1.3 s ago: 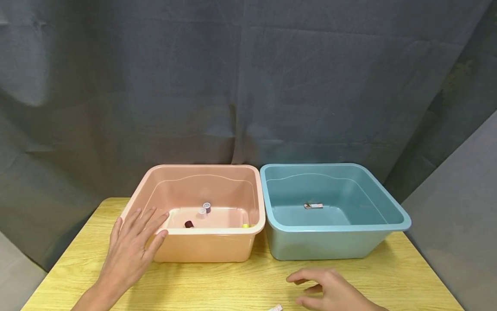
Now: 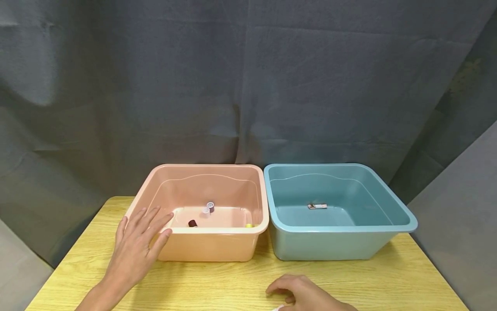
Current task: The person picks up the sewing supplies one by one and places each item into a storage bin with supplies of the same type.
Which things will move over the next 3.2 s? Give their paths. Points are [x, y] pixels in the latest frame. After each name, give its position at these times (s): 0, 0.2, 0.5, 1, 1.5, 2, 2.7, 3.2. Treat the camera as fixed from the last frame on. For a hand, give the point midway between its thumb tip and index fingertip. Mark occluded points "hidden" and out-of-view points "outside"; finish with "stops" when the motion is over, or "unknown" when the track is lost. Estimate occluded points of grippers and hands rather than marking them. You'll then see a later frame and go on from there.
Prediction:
small white rectangular packet: [278, 308] [278, 308] [278, 308] [278, 309] [276, 305] [282, 287] [303, 249] hidden
right hand: [278, 300] [275, 303] [273, 309] outside outside [284, 288] [309, 249] unknown

